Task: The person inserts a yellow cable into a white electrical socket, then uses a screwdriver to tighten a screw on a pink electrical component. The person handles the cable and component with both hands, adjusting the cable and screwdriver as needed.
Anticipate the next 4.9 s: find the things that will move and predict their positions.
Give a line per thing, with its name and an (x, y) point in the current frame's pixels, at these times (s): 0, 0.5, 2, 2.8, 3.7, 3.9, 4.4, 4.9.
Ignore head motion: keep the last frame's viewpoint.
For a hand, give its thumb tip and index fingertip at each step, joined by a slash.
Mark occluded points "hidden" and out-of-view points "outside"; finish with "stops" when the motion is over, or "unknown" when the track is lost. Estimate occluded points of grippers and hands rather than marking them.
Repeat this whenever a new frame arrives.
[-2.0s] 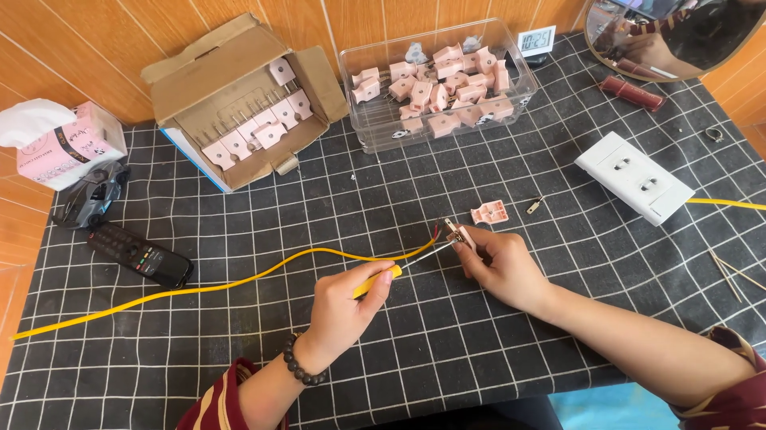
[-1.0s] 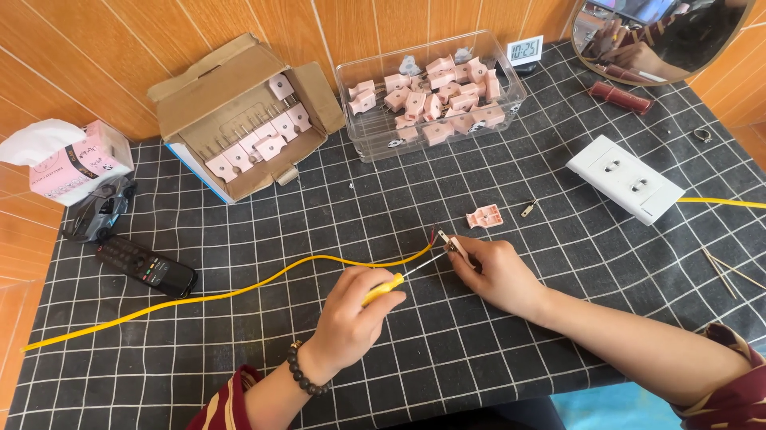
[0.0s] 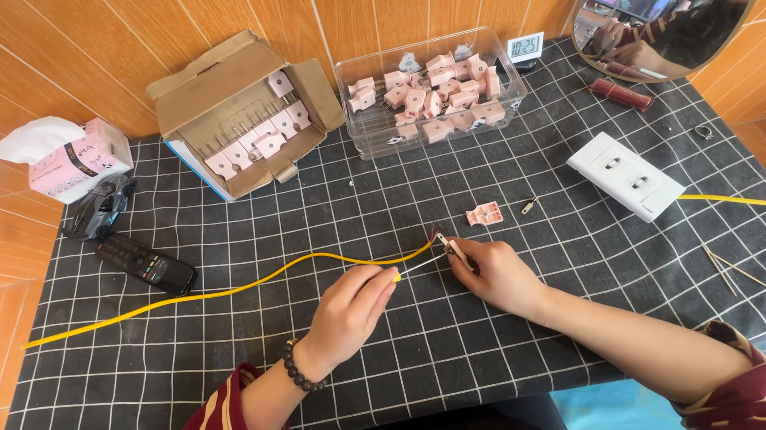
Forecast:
yellow-handled screwdriver: (396, 277) (400, 276) (402, 292) (373, 290) (411, 349) (406, 347) (383, 316) (393, 317)
pink plug body with metal prongs: (452, 247) (482, 205) (476, 209) (540, 185) (449, 288) (445, 278) (439, 293) (443, 301)
pink plug cover: (485, 215) hidden (476, 223) (394, 270) stops
small metal plug prong: (528, 207) hidden hidden (527, 206) (455, 292) (434, 318) (424, 295) (426, 308)
left hand: (392, 286)/(394, 270) (400, 288)/(399, 262) (404, 293)/(412, 281) (383, 272)/(388, 268) (425, 316)/(436, 323) (429, 321)/(430, 325) (415, 304)/(419, 297) (421, 312)/(428, 304)
right hand: (453, 258)/(473, 271) (477, 213)/(469, 214) (476, 213)/(464, 226) (533, 183)/(524, 196) (443, 284)/(434, 309) (442, 274)/(435, 294) (439, 291)/(435, 310) (434, 304)/(445, 324)

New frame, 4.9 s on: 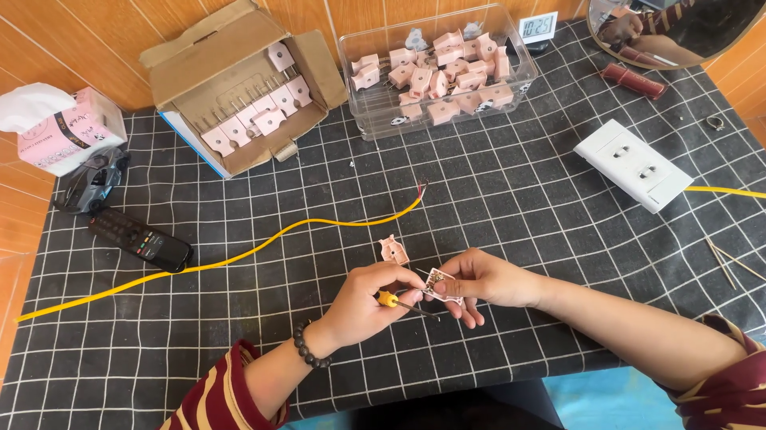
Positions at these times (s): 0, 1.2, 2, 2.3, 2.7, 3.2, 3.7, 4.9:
yellow-handled screwdriver: (391, 300) (407, 302) (412, 313) (413, 314) (412, 310) (368, 254) (376, 230) (391, 252)
pink plug body with metal prongs: (442, 285) (444, 291) (451, 305) (451, 308) (448, 304) (458, 256) (471, 216) (458, 224)
left hand: (419, 296)/(427, 288) (409, 287)/(421, 291) (409, 294)/(430, 298) (413, 293)/(429, 299) (405, 289)/(428, 294) (384, 253)/(384, 216) (374, 244)/(374, 221) (386, 258)/(394, 245)
right hand: (433, 288)/(443, 308) (434, 290)/(445, 312) (441, 311)/(441, 324) (441, 312)/(440, 325) (440, 309)/(442, 322) (448, 252)/(446, 271) (468, 207)/(455, 225) (448, 228)/(450, 242)

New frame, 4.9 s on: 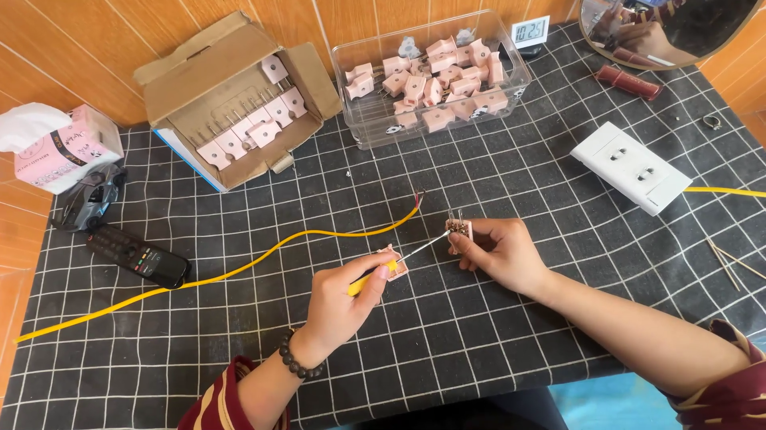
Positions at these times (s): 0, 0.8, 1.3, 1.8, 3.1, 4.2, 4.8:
yellow-handled screwdriver: (391, 265) (397, 267) (384, 245) (362, 239) stops
pink plug body with metal prongs: (458, 233) (458, 233) (461, 234) (432, 302) (451, 268) stops
pink plug cover: (396, 264) (396, 264) (396, 264) (392, 262) (403, 279) (413, 278) (408, 271)
left hand: (387, 270)/(395, 256) (407, 282)/(408, 262) (382, 255)/(381, 243) (379, 254)/(383, 241) (418, 295)/(413, 262) (417, 292)/(414, 255) (408, 284)/(407, 253)
right hand: (449, 237)/(452, 250) (452, 241)/(453, 251) (455, 236)/(454, 250) (428, 312)/(423, 308) (443, 267)/(417, 266) stops

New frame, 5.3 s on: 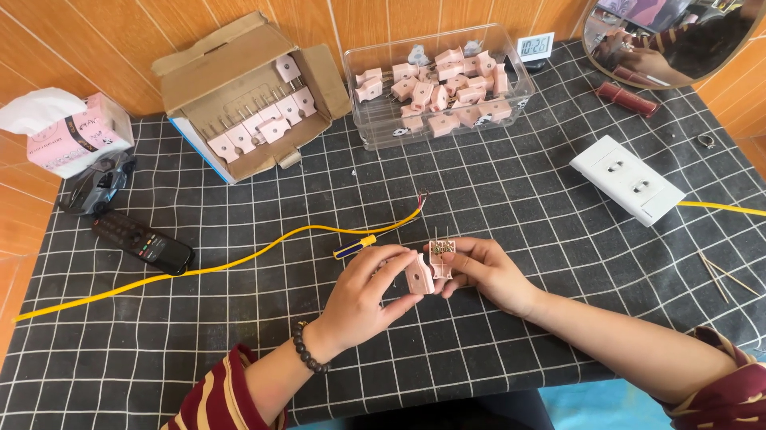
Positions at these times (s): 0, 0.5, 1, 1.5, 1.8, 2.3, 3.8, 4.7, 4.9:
pink plug body with metal prongs: (442, 257) (444, 252) (454, 245) (456, 242) (456, 243) (456, 244) (470, 236) (454, 250) (454, 247)
pink plug cover: (419, 275) (414, 273) (422, 280) (435, 283) (429, 291) (425, 291) (451, 252) stops
left hand: (417, 292)/(418, 254) (410, 289)/(407, 281) (414, 299)/(426, 286) (421, 312)/(433, 293) (422, 310)/(420, 304) (423, 311)/(432, 300) (450, 273)/(449, 241) (449, 268)/(451, 243) (447, 267)/(450, 242)
right hand: (440, 253)/(423, 248) (438, 270)/(425, 245) (445, 254)/(435, 235) (451, 248)/(437, 232) (449, 249)/(436, 234) (449, 250)/(435, 235) (452, 248)/(450, 234) (459, 263)/(430, 236) (450, 263)/(428, 240)

